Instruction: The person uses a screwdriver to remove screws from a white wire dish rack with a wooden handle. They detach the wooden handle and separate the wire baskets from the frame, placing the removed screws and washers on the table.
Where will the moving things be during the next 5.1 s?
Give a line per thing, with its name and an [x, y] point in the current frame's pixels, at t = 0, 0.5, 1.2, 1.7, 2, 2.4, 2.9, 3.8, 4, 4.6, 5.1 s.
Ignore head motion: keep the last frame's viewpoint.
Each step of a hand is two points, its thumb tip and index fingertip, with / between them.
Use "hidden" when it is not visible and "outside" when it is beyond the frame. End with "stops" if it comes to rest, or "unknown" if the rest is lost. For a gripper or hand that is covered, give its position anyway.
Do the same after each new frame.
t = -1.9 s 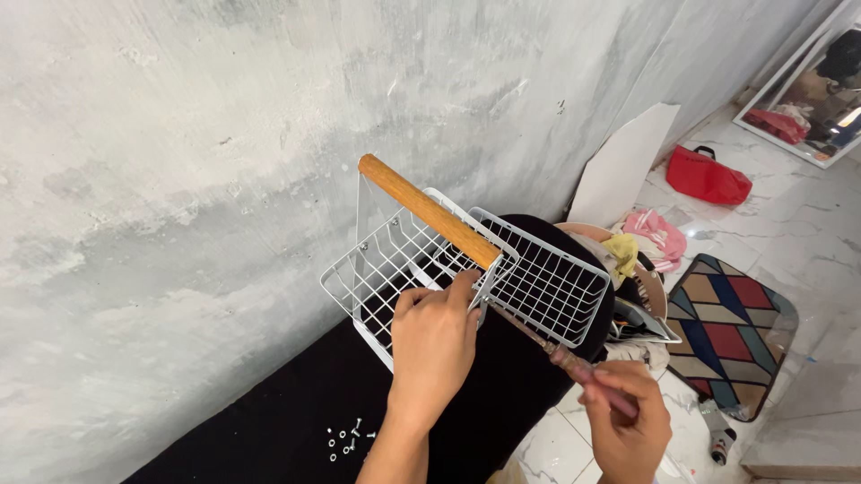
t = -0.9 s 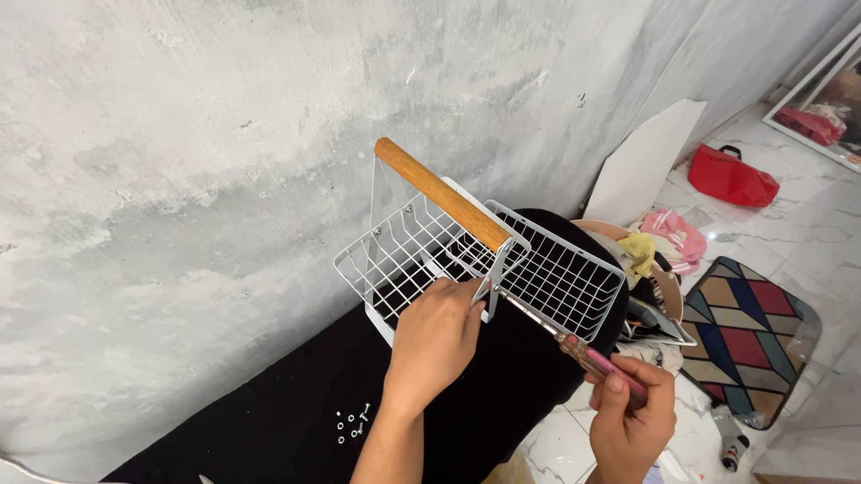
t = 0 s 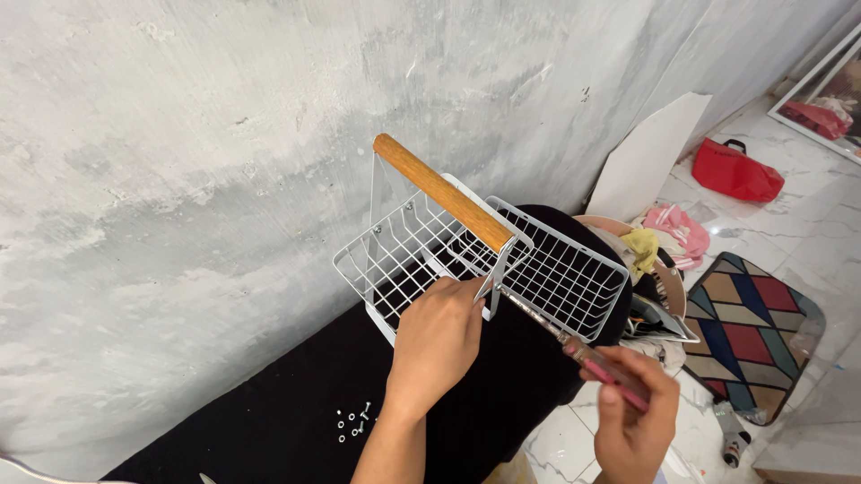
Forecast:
white wire rack with wooden handle: [429, 247] [431, 247] [429, 247] [430, 248] [429, 248] [430, 248] [430, 247] [429, 246] [430, 247] [431, 255] [432, 267]
pink-handled screwdriver: [577, 350] [580, 349] [576, 348] [580, 348] [581, 347] [582, 347] [584, 345] [583, 347] [581, 348] [588, 325] [571, 336]
left hand: [480, 303]/[488, 284] [480, 303]/[488, 286] [477, 302]/[487, 282] [480, 302]/[489, 282] [480, 302]/[488, 283] [477, 305]/[490, 280] [478, 302]/[492, 277] [481, 302]/[491, 280] [481, 304]/[490, 279] [500, 313]/[496, 293] [459, 284]/[464, 258]
right hand: [608, 386]/[628, 364] [608, 379]/[630, 361] [619, 375]/[622, 357] [613, 376]/[634, 358] [607, 370]/[633, 362] [618, 369]/[636, 356] [617, 371]/[633, 354] [605, 374]/[634, 361] [606, 372]/[631, 361] [615, 369]/[599, 335] [597, 364]/[559, 324]

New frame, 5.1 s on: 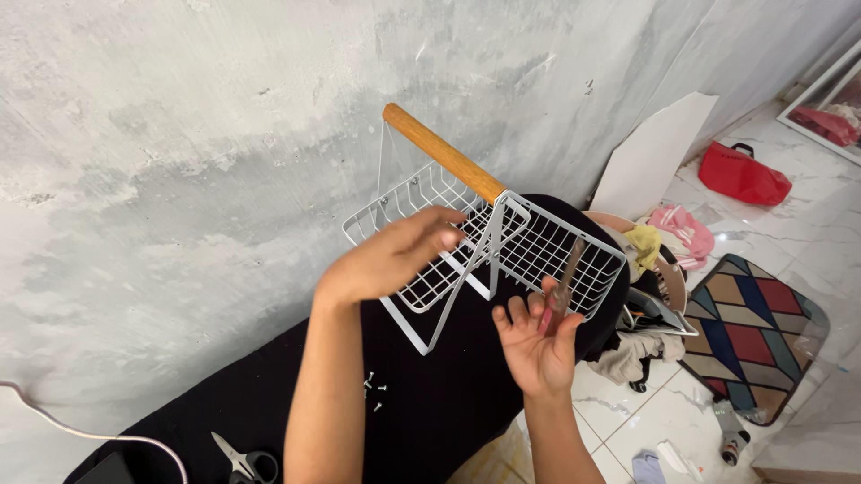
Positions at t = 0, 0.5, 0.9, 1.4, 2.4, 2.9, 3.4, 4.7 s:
pink-handled screwdriver: [561, 292] [554, 275] [531, 265] [513, 275] [516, 270] [542, 297] [376, 372] [467, 335]
left hand: [457, 235]/[463, 216] [484, 246]/[491, 243] [487, 247]/[495, 236] [491, 250]/[492, 243] [484, 243]/[477, 240] [447, 228]/[444, 225] [335, 377]/[331, 376] [324, 235]/[323, 207]
right hand: [584, 317]/[550, 281] [526, 279]/[527, 267] [494, 258]/[502, 251] [490, 262]/[504, 257] [492, 268]/[508, 257] [506, 302]/[508, 297] [365, 390]/[365, 393] [437, 328]/[443, 307]

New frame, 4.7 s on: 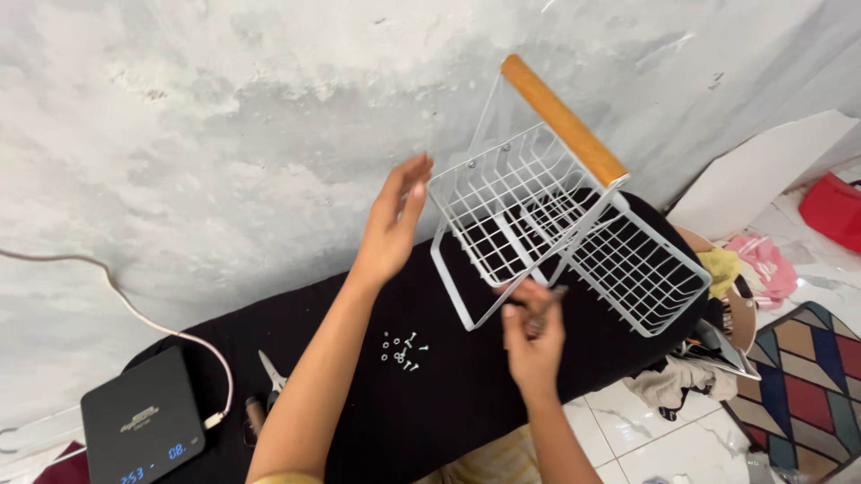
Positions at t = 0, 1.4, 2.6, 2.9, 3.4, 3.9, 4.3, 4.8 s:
white wire rack with wooden handle: [522, 195] [528, 203] [482, 178] [480, 181] [484, 179] [482, 178] [482, 185] [482, 188]
pink-handled screwdriver: [537, 320] [627, 251] [580, 311] [575, 306] [581, 299] [590, 293] [599, 299] [613, 299]
small silver screw: hidden hidden [532, 221] [532, 221] [537, 222] [539, 221] [545, 230] [552, 235]
left hand: [423, 188]/[424, 160] [490, 241]/[479, 216] [511, 237]/[525, 214] [509, 240]/[529, 216] [519, 234]/[524, 223] [533, 223]/[521, 222] [539, 228]/[535, 221] [546, 238]/[540, 234]
right hand: [508, 306]/[518, 286] [595, 252]/[595, 239] [584, 339]/[594, 310] [581, 335]/[589, 304] [587, 333]/[594, 301] [612, 309]/[618, 302] [626, 320]/[638, 305] [637, 324]/[665, 304]

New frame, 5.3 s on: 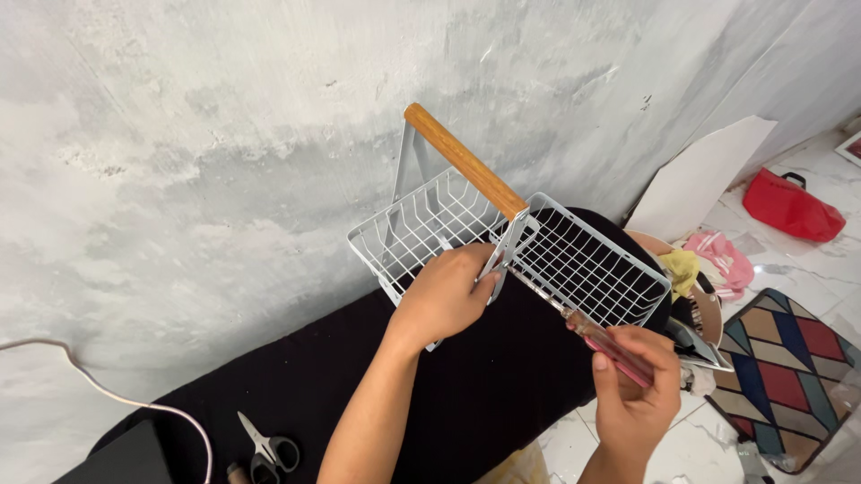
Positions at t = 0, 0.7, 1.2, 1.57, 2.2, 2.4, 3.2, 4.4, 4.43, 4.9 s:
right hand: [601, 352]/[624, 341] [621, 346]/[620, 341] [619, 345]/[621, 334] [603, 355]/[617, 343] [610, 356]/[630, 343] [622, 347]/[622, 336] [609, 353]/[647, 341] [611, 350]/[624, 336] stops

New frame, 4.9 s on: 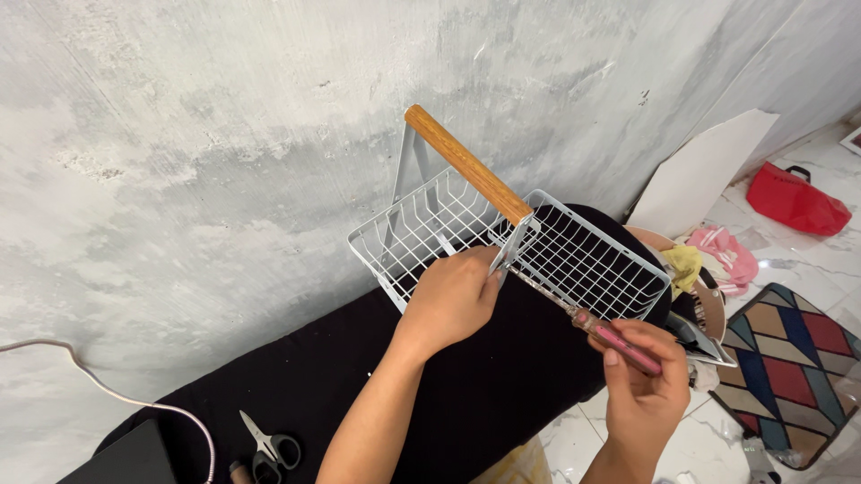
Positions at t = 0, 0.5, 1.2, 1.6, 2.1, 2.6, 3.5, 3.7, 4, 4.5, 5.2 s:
pink-handled screwdriver: [585, 320] [584, 319] [587, 322] [584, 319] [583, 321] [578, 322] [542, 268] [538, 272] [543, 280] [541, 278] [555, 294]
left hand: [497, 276]/[495, 276] [498, 273]/[497, 272] [499, 275]/[501, 268] [497, 275]/[499, 266] [496, 272]/[501, 264] [494, 270]/[500, 265] [497, 272]/[499, 268] [500, 276]/[498, 271] [488, 294]/[511, 274] [491, 265]/[507, 255] [480, 257]/[499, 245]
right hand: [611, 349]/[627, 336] [605, 350]/[610, 346] [610, 350]/[631, 335] [606, 354]/[611, 347] [596, 347]/[603, 337] [589, 346]/[597, 321] [502, 267]/[513, 263] [503, 268]/[515, 263] [505, 271]/[517, 266] [502, 267]/[516, 262] [514, 279]/[531, 274]

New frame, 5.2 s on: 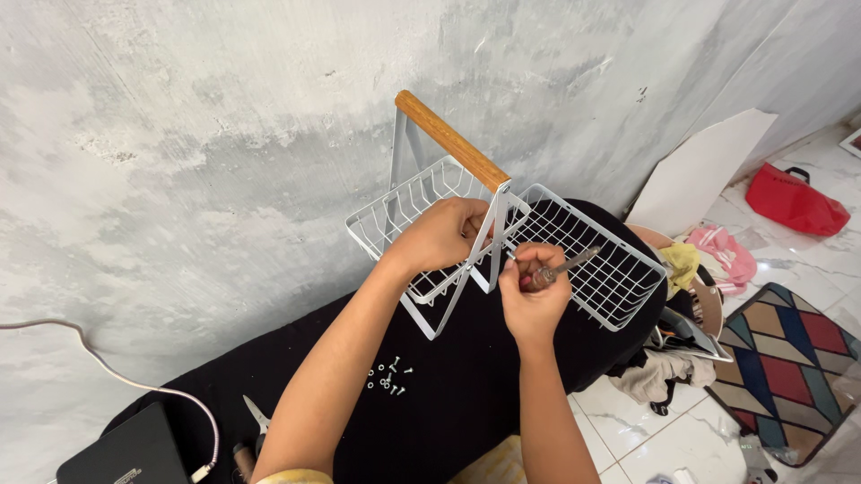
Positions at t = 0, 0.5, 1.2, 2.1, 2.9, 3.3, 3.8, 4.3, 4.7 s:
pink-handled screwdriver: [546, 276] [537, 326] [403, 379] [538, 327] [541, 334] [541, 332] [542, 325] stops
small silver screw: [511, 258] [493, 300] hidden hidden hidden hidden hidden hidden hidden
left hand: [474, 241]/[492, 229] [438, 233]/[441, 222] [365, 375]/[369, 369] [462, 267]/[461, 256] stops
right hand: [507, 262]/[523, 256] [492, 306]/[505, 305] [408, 387]/[400, 370] [553, 349]/[555, 323] [562, 352]/[569, 339] [571, 351]/[583, 335] [563, 350]/[579, 328] [562, 353]/[575, 329] [560, 354]/[571, 342]

